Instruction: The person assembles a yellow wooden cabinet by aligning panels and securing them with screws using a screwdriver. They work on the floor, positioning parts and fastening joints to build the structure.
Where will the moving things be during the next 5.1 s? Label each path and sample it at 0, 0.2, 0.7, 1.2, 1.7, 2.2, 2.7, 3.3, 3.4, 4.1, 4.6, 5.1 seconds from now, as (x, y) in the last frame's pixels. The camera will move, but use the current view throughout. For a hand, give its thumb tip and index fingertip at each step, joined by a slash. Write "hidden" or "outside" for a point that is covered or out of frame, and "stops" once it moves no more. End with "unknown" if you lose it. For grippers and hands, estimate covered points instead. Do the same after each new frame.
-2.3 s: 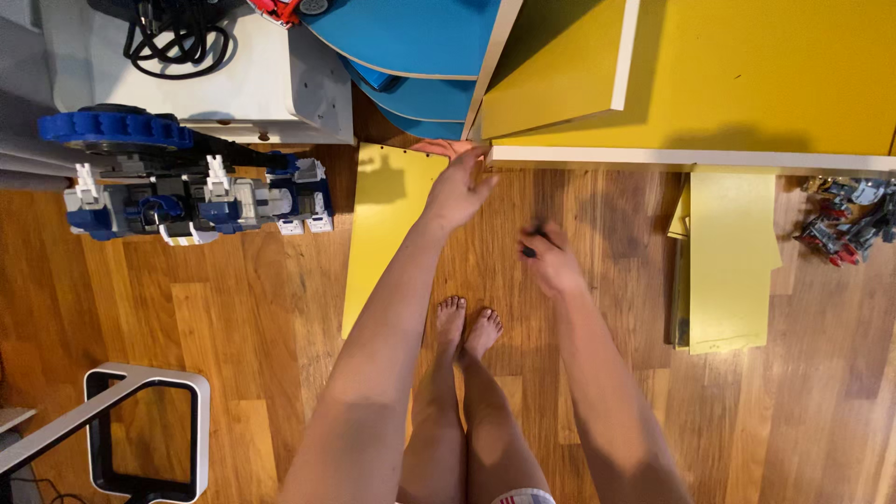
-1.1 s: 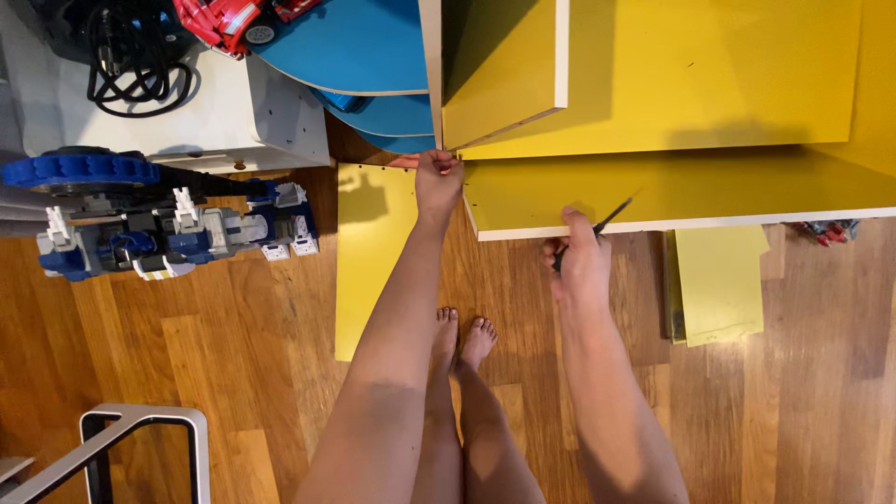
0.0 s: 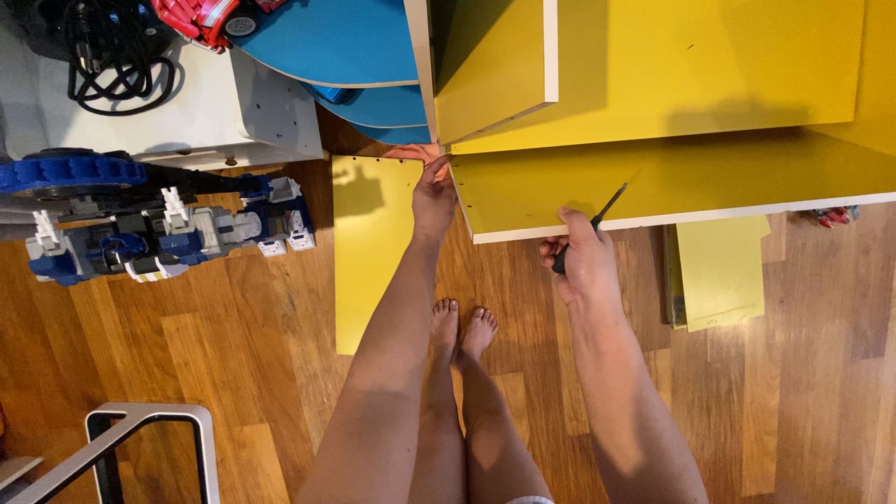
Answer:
black screwdriver: (591, 227) (588, 224) (568, 199) (558, 202) (549, 214) (717, 228) (726, 242) (654, 317) (646, 312) (592, 308) (585, 317) (575, 317)
L-shaped yellow panel assembly: (679, 189) (681, 186) (727, 165) (711, 178) (719, 208) (691, 214) (675, 232) (597, 299) (593, 298) (551, 287) (546, 285) (546, 274)
left hand: (456, 187)/(449, 161) (440, 203)/(430, 192) (356, 54)/(344, 28) outside (503, 225)/(494, 221) (473, 245)/(476, 227) (471, 256)/(479, 238) (492, 299)/(498, 286) (490, 298)/(494, 288) (476, 280)/(474, 276) (477, 272)/(478, 263) (486, 275)/(487, 262)
right hand: (566, 208)/(560, 222) (564, 207)/(558, 217) (551, 187)/(541, 202) (542, 192)/(532, 210) (533, 213)/(522, 219) (693, 222)/(682, 233) (702, 233)/(691, 245) (638, 304)/(628, 308) (632, 302)/(623, 306) (580, 300)/(574, 303) (576, 304)/(572, 306) (576, 297)/(568, 300)

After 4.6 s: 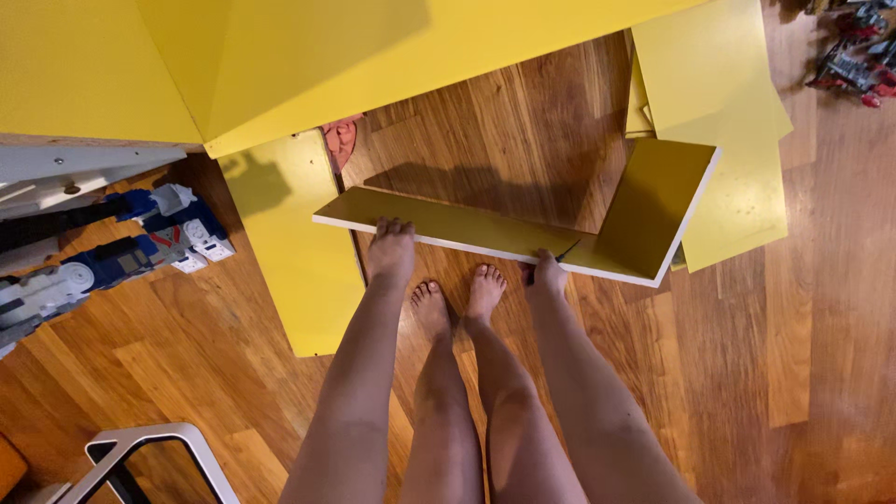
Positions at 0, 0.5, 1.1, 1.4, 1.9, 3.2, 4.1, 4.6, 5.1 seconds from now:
black screwdriver: (556, 259) (544, 262) (267, 39) (199, 50) (500, 82) (433, 419) (385, 286) (383, 264) (399, 271)
L-shaped yellow panel assembly: (493, 235) (493, 221) (568, 181) stops
small square yellow panel: hidden hidden outside outside outside outside (212, 332) (239, 297) (221, 346)
long flat yellow panel: outside outside outside outside outside (273, 476) (294, 353) (237, 241) (214, 291)
left hand: (406, 237)/(408, 226) (416, 240)/(416, 223) (286, 161)/(198, 130) (297, 135)/(211, 68) (272, 151)/(245, 126) (275, 460)/(236, 432) (286, 330)/(276, 299) (309, 308)/(303, 275) (335, 306)/(335, 277)
right hand: (542, 246)/(539, 248) (541, 237)/(532, 242) (185, 56)/(264, 18) (196, 103)/(252, 106) (479, 60)/(470, 67) (416, 434)/(412, 422) (374, 297)/(380, 298) (373, 272)/(377, 272) (388, 272)/(387, 267)

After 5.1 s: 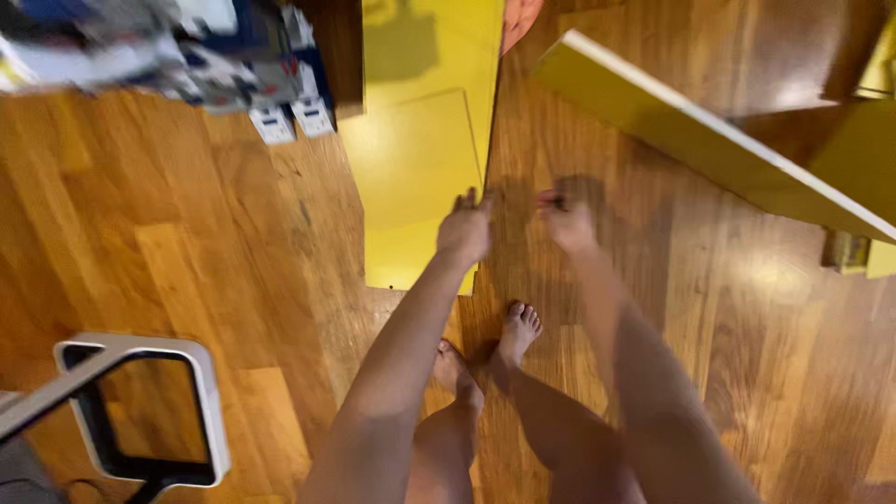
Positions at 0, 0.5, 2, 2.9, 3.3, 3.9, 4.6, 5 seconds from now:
L-shaped yellow panel assembly: (721, 151) (625, 221) outside outside outside outside outside outside
left hand: (479, 223)/(486, 185) (631, 210)/(635, 186) unknown
right hand: (541, 198)/(540, 192) (731, 255)/(760, 222) unknown

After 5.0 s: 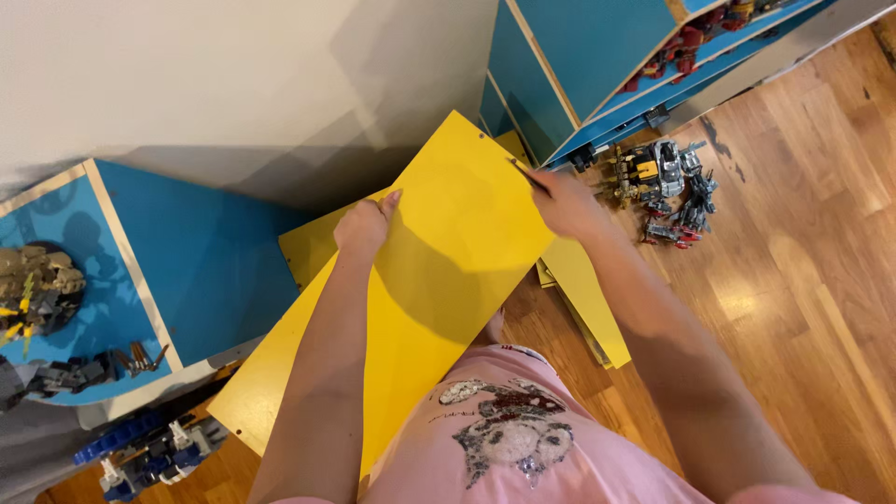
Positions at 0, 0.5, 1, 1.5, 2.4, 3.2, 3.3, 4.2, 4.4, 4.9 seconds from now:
black screwdriver: (532, 178) (498, 136) hidden hidden hidden hidden hidden (498, 140) stops
left hand: (396, 193)/(377, 218) (402, 197)/(381, 222) (403, 198)/(383, 226) (403, 199)/(384, 225) (404, 202)/(388, 230) (406, 203)/(390, 231) (406, 201)/(390, 229) (432, 189)/(399, 199) (439, 176)/(409, 201) (436, 174)/(408, 205)
right hand: (532, 188)/(526, 173) (508, 137)/(507, 136) (502, 133)/(509, 132) (501, 133)/(501, 131) (499, 138)/(506, 135) (490, 141)/(495, 138) (465, 106)/(478, 107) (516, 101)/(509, 139) (509, 110)/(499, 138) (485, 127)/(484, 154)

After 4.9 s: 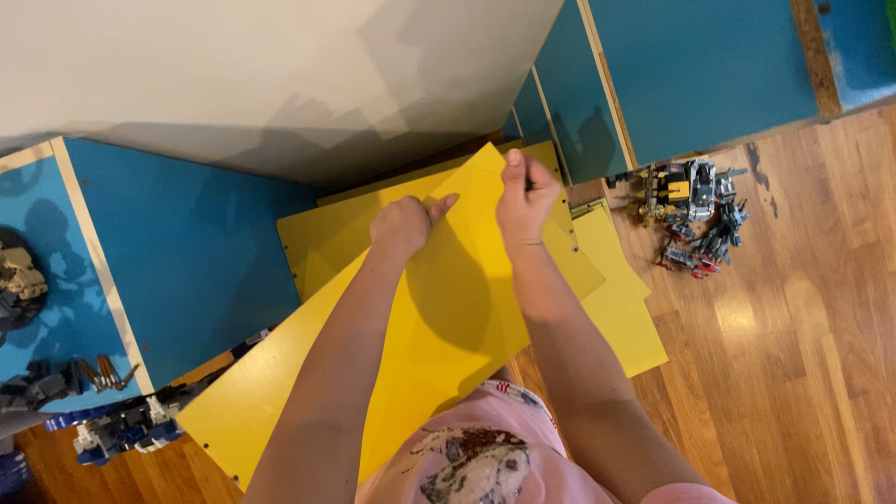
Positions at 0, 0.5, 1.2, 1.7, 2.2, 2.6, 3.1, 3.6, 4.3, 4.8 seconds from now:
black screwdriver: (528, 179) (534, 171) hidden hidden hidden (525, 182) (525, 188) (520, 198) stops
L-shaped yellow panel assembly: (395, 322) (395, 324) (398, 325) (394, 327) (389, 328) (387, 331) (387, 335) stops
right hand: (518, 158)/(511, 186) (565, 133)/(545, 153) (516, 157)/(523, 181) (535, 157)/(531, 176) (540, 156)/(530, 170) (546, 151)/(539, 145) (519, 160)/(538, 172) (521, 209)/(536, 200) (520, 200)/(541, 195) (535, 192)/(549, 186)

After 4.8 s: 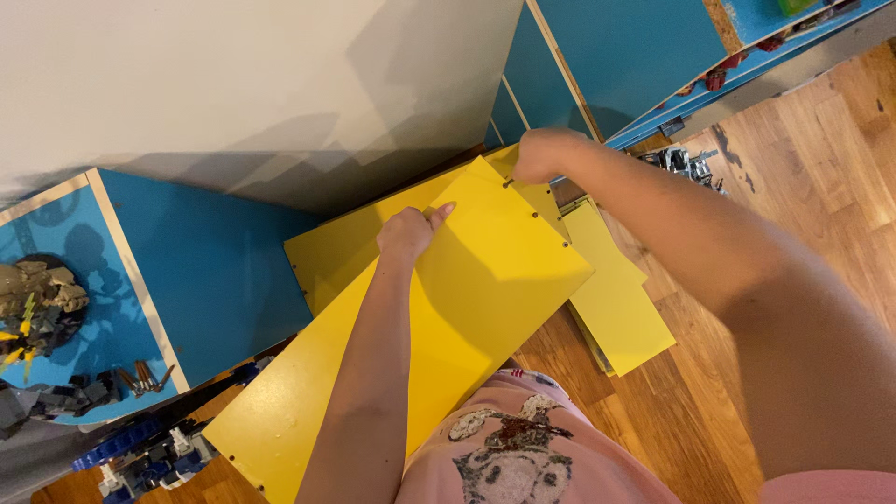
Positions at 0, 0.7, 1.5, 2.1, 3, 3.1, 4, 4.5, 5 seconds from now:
black screwdriver: (514, 179) hidden hidden (505, 142) hidden hidden (513, 170) (510, 180) (510, 183)
right hand: (527, 174)/(540, 169) (521, 184)/(525, 182) (520, 186)/(520, 183) (486, 139)/(497, 140) (521, 187)/(503, 183) (508, 186)/(510, 167) (496, 170)/(540, 182) (521, 184)/(513, 168) (512, 172)/(534, 175)

